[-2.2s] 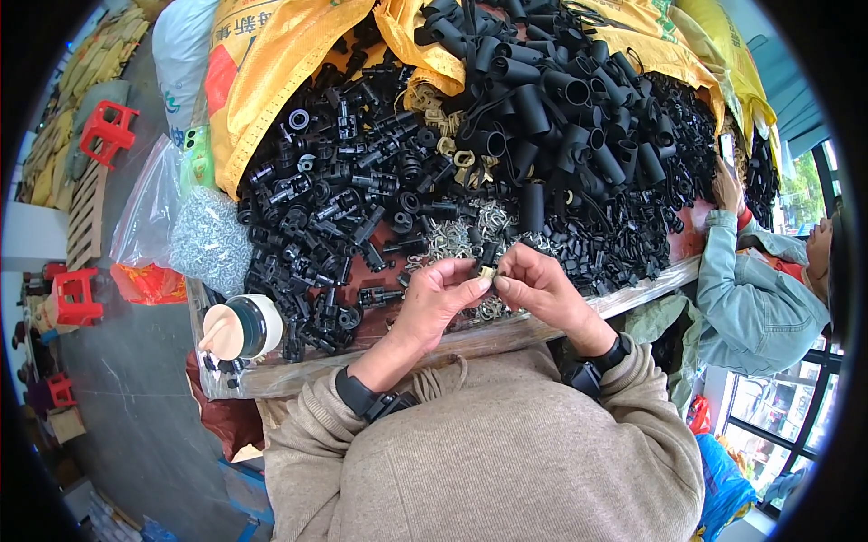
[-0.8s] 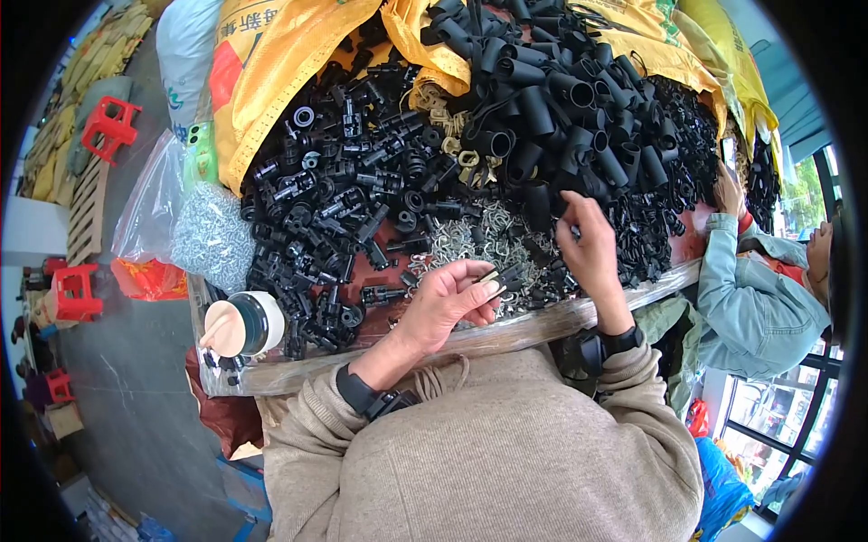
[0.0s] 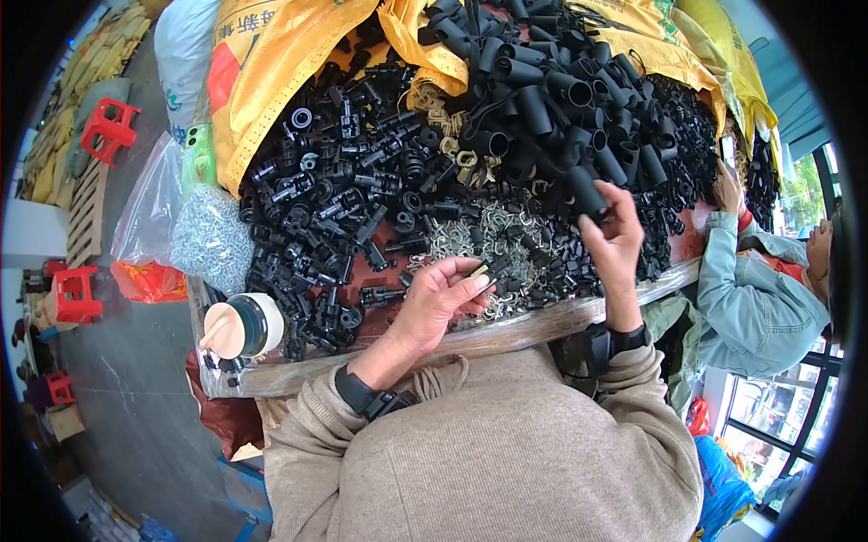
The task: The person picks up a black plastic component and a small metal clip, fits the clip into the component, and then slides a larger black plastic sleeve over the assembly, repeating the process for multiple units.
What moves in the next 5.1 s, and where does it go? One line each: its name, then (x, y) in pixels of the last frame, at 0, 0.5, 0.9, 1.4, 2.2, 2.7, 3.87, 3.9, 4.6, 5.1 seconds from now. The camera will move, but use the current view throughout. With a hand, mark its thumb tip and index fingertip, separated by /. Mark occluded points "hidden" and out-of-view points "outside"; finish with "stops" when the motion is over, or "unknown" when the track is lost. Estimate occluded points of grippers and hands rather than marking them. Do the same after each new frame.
black plastic lock component (first): (494, 268) (494, 265) (495, 271) (484, 296) (479, 304) (474, 285) hidden hidden hidden hidden
tan plastic clip (first): (480, 274) (479, 271) (478, 272) (487, 297) (483, 305) hidden hidden hidden hidden hidden
black plastic sleeve: (583, 191) (653, 208) (543, 278) (521, 300) (510, 312) (503, 298) hidden hidden hidden hidden
black plastic lock component (second): (408, 245) (408, 245) (408, 245) (408, 245) (408, 245) (408, 245) hidden hidden (428, 264) (467, 278)
left hand: (480, 278)/(485, 264) (478, 275)/(483, 261) (475, 276)/(482, 263) (493, 306)/(493, 289) (489, 309)/(493, 303) (487, 288)/(492, 276) (419, 266)/(414, 230) (416, 269)/(412, 234) (431, 261)/(423, 246) (479, 291)/(479, 284)
right hand: (588, 220)/(597, 189) (671, 197)/(633, 179) (532, 303)/(525, 257) (516, 322)/(499, 282) (514, 330)/(488, 291) (499, 329)/(479, 267) (630, 317)/(632, 310) (619, 310)/(620, 302) (493, 291)/(496, 287) (484, 277)/(486, 264)

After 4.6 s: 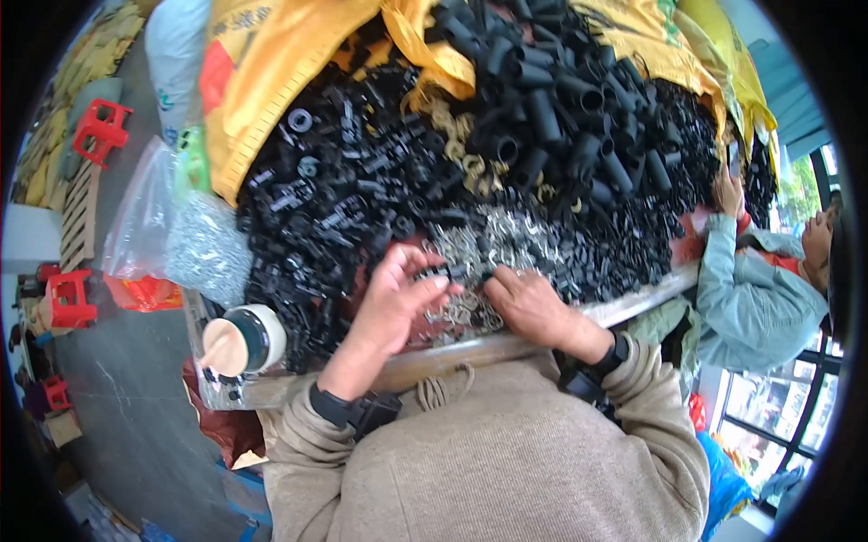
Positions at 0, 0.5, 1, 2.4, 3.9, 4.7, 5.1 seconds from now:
black plastic lock component (second): (437, 275) (476, 288) (461, 291) (480, 312) (490, 333) (482, 338) (479, 336)
small metal clip (first): hidden hidden (482, 280) (505, 322) hidden (489, 332) (493, 328)
left hand: (439, 271)/(431, 256) (487, 301)/(486, 294) (484, 294)/(476, 280) (466, 309)/(486, 299) (485, 342)/(495, 333) (467, 337)/(484, 329) (464, 339)/(479, 326)
right hand: (499, 299)/(502, 294) (492, 286)/(494, 273) (488, 284)/(481, 272) (503, 326)/(505, 320) (494, 352)/(500, 348) (494, 343)/(498, 333) (506, 347)/(506, 333)

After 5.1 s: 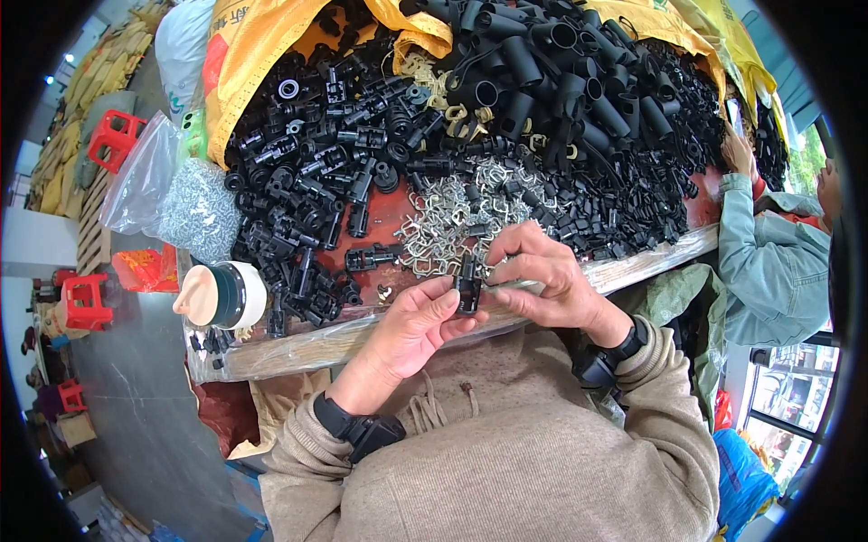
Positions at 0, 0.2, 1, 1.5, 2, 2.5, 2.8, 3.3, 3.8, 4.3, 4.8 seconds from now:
black plastic lock component (second): (468, 286) (466, 277) (464, 273) (470, 281) (474, 290) (475, 292) (464, 288) (458, 280) (445, 268) (447, 266) (439, 260)
small metal clip (second): hidden hidden hidden hidden hidden hidden hidden (493, 181) (487, 221) (469, 261) (460, 269)
left hand: (451, 291)/(472, 281) (453, 288)/(473, 277) (459, 292)/(472, 278) (458, 293)/(477, 281) (457, 294)/(478, 288) (462, 299)/(476, 290) (449, 297)/(464, 288) (444, 291)/(460, 283) (432, 278)/(451, 266) (432, 278)/(455, 262) (424, 270)/(440, 255)
right hand: (501, 298)/(499, 280) (490, 313)/(481, 277) (481, 314)/(474, 291) (491, 326)/(485, 292) (491, 333)/(479, 305) (498, 200)/(496, 182) (495, 190)/(495, 179) (505, 179)/(496, 183) (501, 219)/(472, 217) (478, 259)/(454, 261) (469, 279)/(472, 264)

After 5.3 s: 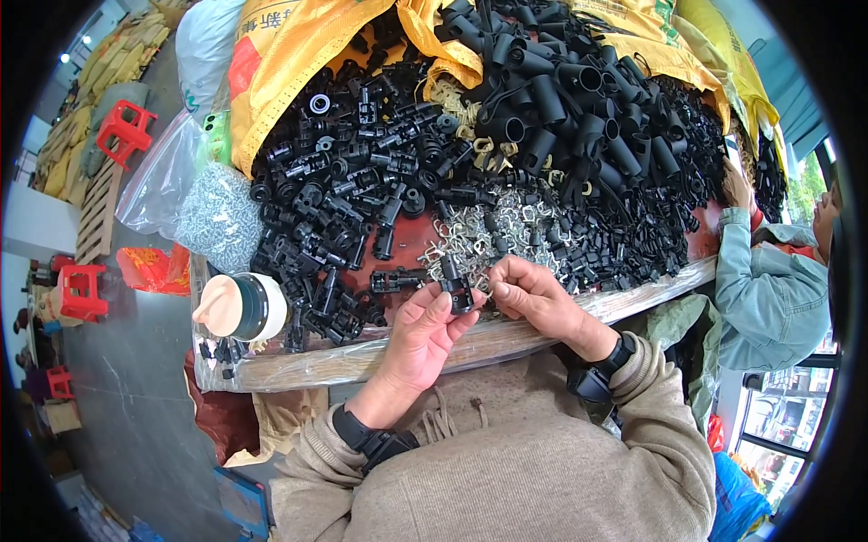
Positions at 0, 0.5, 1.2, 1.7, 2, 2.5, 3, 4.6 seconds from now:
black plastic lock component (second): (456, 286) (454, 288) (463, 292) (473, 293) stops
small metal clip (second): (490, 289) (490, 287) (481, 298) (478, 303) stops
left hand: (446, 296)/(462, 283) (440, 299)/(459, 285) (447, 299)/(467, 290) (458, 303)/(473, 291) (461, 305)/(476, 294) (460, 303)/(480, 297) (462, 303)/(482, 297) (458, 307)/(476, 302)
right hand: (497, 288)/(497, 293) (499, 291)/(496, 295) (490, 299)/(495, 303) (489, 302)/(497, 302) (488, 306)/(497, 300) (493, 309)/(502, 303) (494, 298)/(498, 304) (490, 313)/(499, 304)

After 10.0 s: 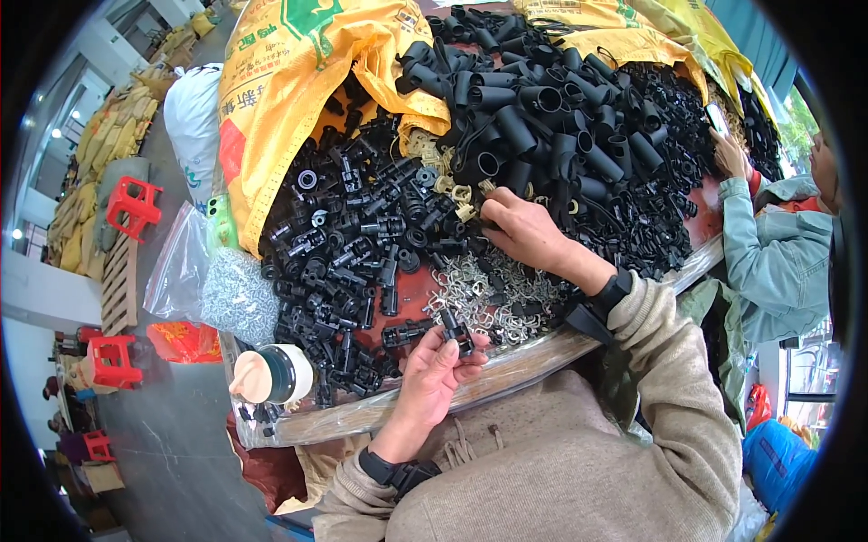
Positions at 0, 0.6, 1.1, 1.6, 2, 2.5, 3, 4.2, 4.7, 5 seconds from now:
black plastic lock component (second): (456, 332) (455, 329) (452, 330) (455, 330) (459, 332) (458, 333) (461, 333) (465, 333) (469, 333) (473, 328)
tan plastic clip (second): hidden (486, 297) (487, 311) (488, 325) (489, 328) (490, 328) (487, 330) (493, 342) (487, 344) (480, 345)
left hand: (449, 342)/(463, 329) (447, 339)/(463, 327) (446, 340)/(461, 328) (450, 340)/(460, 324) (454, 342)/(463, 324) (454, 343)/(463, 325) (455, 346)/(464, 329) (460, 347)/(467, 327) (465, 347)/(471, 323) (471, 349)/(479, 333)
right hand: (492, 229)/(492, 215) (492, 300)/(478, 279) (491, 355)/(474, 338) (493, 336)/(478, 312) (488, 343)/(479, 307) (496, 338)/(485, 311) (496, 344)/(481, 319) (501, 351)/(499, 335) (494, 338)/(499, 341) (484, 343)/(490, 340)

